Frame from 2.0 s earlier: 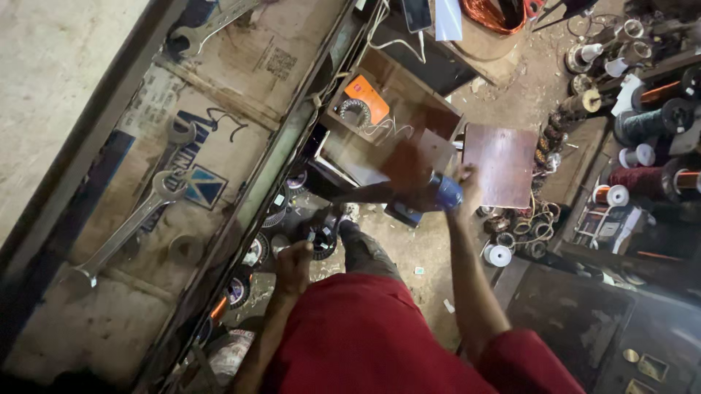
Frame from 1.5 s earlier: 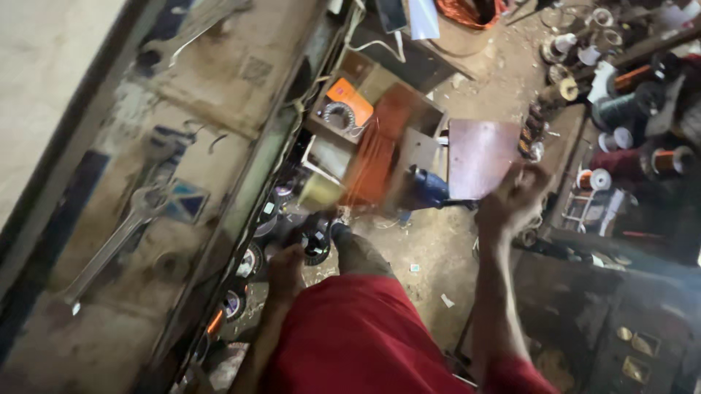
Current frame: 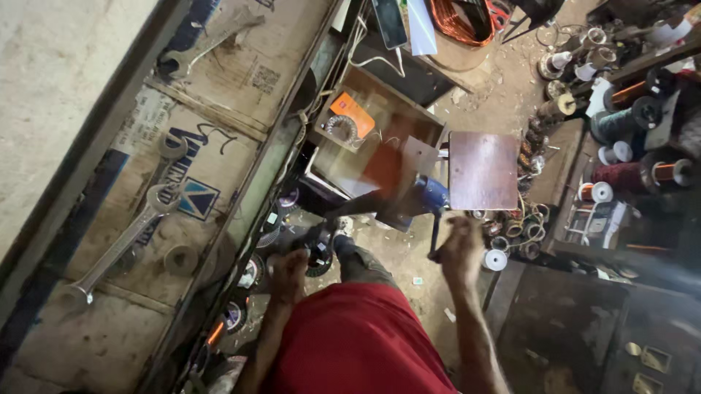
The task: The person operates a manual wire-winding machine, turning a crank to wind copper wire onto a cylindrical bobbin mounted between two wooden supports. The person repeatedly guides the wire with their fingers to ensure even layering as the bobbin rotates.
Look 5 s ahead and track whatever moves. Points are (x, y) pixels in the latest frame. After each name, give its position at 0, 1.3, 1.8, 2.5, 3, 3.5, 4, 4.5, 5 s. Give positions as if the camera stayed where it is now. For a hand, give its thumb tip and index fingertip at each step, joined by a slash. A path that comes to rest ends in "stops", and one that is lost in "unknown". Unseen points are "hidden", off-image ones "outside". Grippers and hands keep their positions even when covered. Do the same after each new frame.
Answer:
wooden winding frame with copper coil: (383, 166) (386, 171) (380, 153) (383, 151) (378, 177) (377, 178) (365, 184) (384, 175) (381, 168)
winder crank handle: (436, 235) (456, 195) (444, 228) (428, 233) (454, 206) (438, 248) (446, 206) (455, 235) (452, 199)
right hand: (458, 222)/(454, 219) (485, 140)/(490, 144) (472, 216)/(476, 212) (435, 220)/(435, 215) (494, 157)/(490, 160) (463, 232)/(461, 232) (467, 173)/(468, 173) (498, 209)/(498, 207) (459, 178)/(454, 178)

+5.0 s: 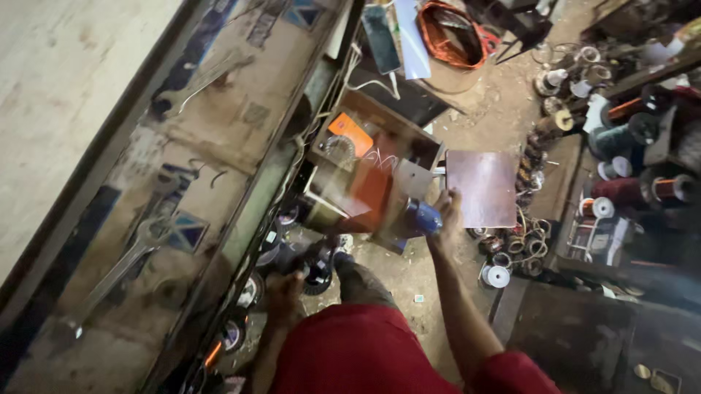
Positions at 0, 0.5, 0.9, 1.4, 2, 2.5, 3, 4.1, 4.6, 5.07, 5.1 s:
winder crank handle: (442, 213) (459, 236) (459, 227) (458, 216) (458, 201) stops
left hand: (298, 275)/(300, 286) (302, 275)/(305, 281) (305, 275)/(300, 291) (304, 275)/(301, 292) (304, 271)/(301, 288) (313, 250)/(308, 272) (328, 255)/(324, 265) (291, 115)/(290, 113) (283, 122)/(281, 118) (286, 118)/(283, 111) (286, 117)/(283, 110)
right hand: (446, 193)/(442, 193) (521, 217)/(514, 216) (398, 236)/(412, 192) (399, 217)/(402, 195) (389, 198)/(398, 193) (392, 206)/(399, 199) (390, 204)/(407, 201) (331, 105)/(328, 96) (312, 115)/(313, 104) (320, 98)/(320, 91) (318, 100)/(318, 93)

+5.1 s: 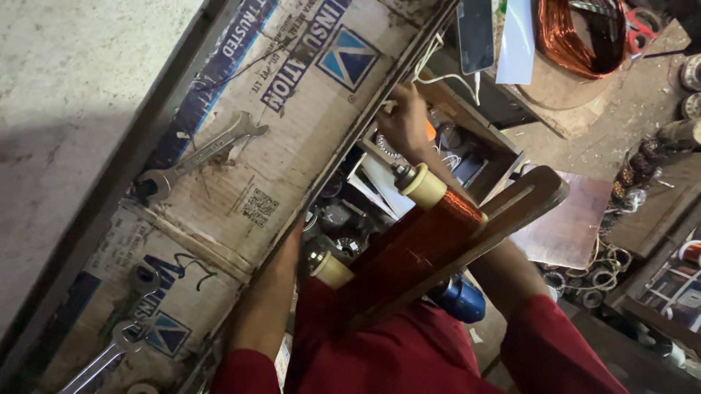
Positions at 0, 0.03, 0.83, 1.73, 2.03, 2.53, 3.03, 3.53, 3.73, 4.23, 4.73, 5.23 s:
short piece of tie wire: hidden hidden hidden (407, 122) (441, 181) (518, 316) (486, 346) (477, 327) (465, 310) (432, 274) (437, 269) (424, 261)
left hand: (323, 141)/(321, 129) (323, 140)/(322, 128) (335, 133)/(332, 116) (396, 130)/(398, 124) (366, 211)/(366, 209) (521, 330)/(522, 313) (490, 355)/(495, 344) (430, 261)/(433, 227) (432, 262)/(434, 227) (412, 256)/(422, 249) (423, 262)/(431, 260) (416, 250)/(420, 242)
right hand: (373, 108)/(375, 98) (369, 110)/(372, 99) (374, 116)/(377, 105) (421, 123)/(423, 122) (560, 203)/(551, 197) (517, 319)/(510, 300) (481, 337)/(486, 334) (485, 338)/(488, 333) (474, 324)/(475, 320) (444, 301)/(448, 295) (449, 275)/(454, 268) (427, 279)/(441, 269)

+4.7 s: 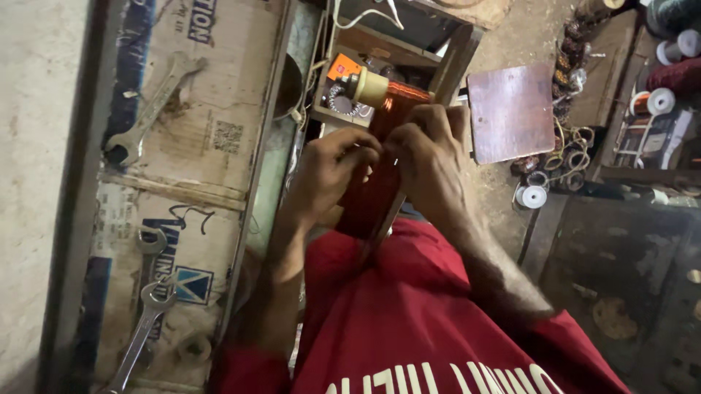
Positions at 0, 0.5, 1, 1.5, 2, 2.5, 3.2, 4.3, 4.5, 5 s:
wooden winding frame with copper coil: (381, 170) (381, 170) (381, 170) (381, 170) (381, 170) (396, 169) (384, 171) (351, 174) (334, 176) (361, 160)
winder crank handle: (478, 195) (478, 195) (478, 195) (478, 195) (478, 195) (478, 195) (478, 195) (478, 195) (478, 195) (452, 204)
short piece of tie wire: (382, 150) (369, 148) (378, 159) (368, 153) (380, 158) hidden hidden hidden hidden hidden
left hand: (369, 150)/(376, 146) (361, 144)/(363, 137) (369, 167)/(371, 155) (364, 165)/(370, 153) (371, 154)/(370, 149) (345, 204)/(318, 174) (344, 239)/(337, 225) (358, 249)/(355, 245) (349, 275)/(348, 268) (314, 217)/(311, 212)
right hand: (393, 149)/(393, 139) (375, 161)/(380, 142) (370, 149)/(372, 130) (376, 150)/(370, 136) (388, 165)/(391, 153) (399, 81)/(400, 57) (405, 84)/(415, 93) (395, 160)/(410, 125) (377, 166)/(389, 134) (434, 217)/(458, 187)

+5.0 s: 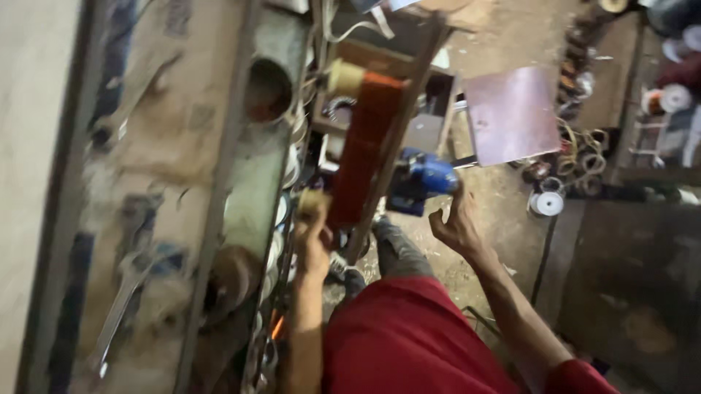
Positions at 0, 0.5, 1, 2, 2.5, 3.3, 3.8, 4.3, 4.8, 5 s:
wooden winding frame with copper coil: (367, 151) (378, 159) (372, 150) (394, 126) (359, 150) (367, 132) (400, 137) (372, 143) (381, 126) (361, 139)
winder crank handle: (457, 192) (447, 198) (448, 200) (469, 171) (471, 180) (460, 190) (478, 156) (484, 174) (459, 176) (460, 198)
left hand: (323, 204)/(321, 204) (311, 273)/(316, 283) (301, 275)/(311, 283) (319, 267)/(326, 274) (318, 263)/(324, 275) (316, 258)/(324, 271) (320, 270)/(326, 281) (324, 257)/(328, 270) (318, 262)/(323, 277) (326, 260)/(332, 272)
right hand: (439, 206)/(461, 175) (423, 191)/(451, 166) (425, 227)/(446, 196) (449, 162)/(452, 161) (529, 130)/(516, 137) (495, 177)/(484, 176) (460, 137)/(463, 133) (548, 130)/(528, 130) (456, 178)/(456, 179) (497, 182)/(483, 181)

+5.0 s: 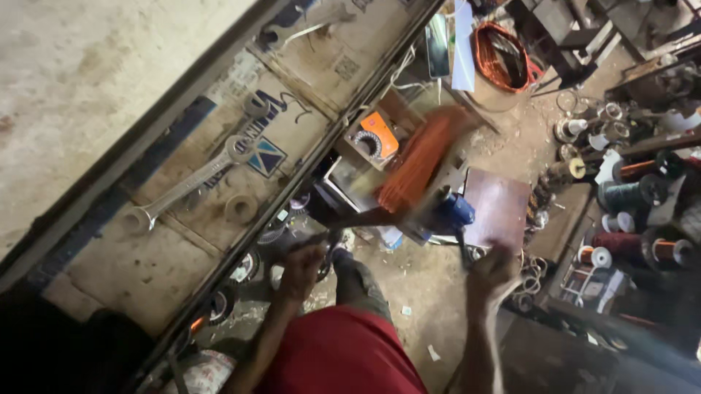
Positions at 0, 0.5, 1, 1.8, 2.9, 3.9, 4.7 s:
wooden winding frame with copper coil: (423, 162) (437, 170) (416, 170) (418, 175) (418, 189) (418, 175) (428, 170)
winder crank handle: (463, 250) (475, 230) (485, 232) (481, 240) (477, 225) (460, 240) (471, 222)
left hand: (322, 252)/(318, 266) (311, 253)/(305, 267) (313, 246)/(312, 249) (315, 245)/(313, 258) (316, 244)/(311, 253) (321, 237)/(316, 254) (318, 244)/(310, 261)
right hand: (499, 248)/(487, 244) (458, 223)/(477, 206) (544, 213)/(529, 210) (541, 215)/(527, 213) (499, 193)/(499, 197) (455, 221)/(457, 221) (467, 207)/(471, 210)

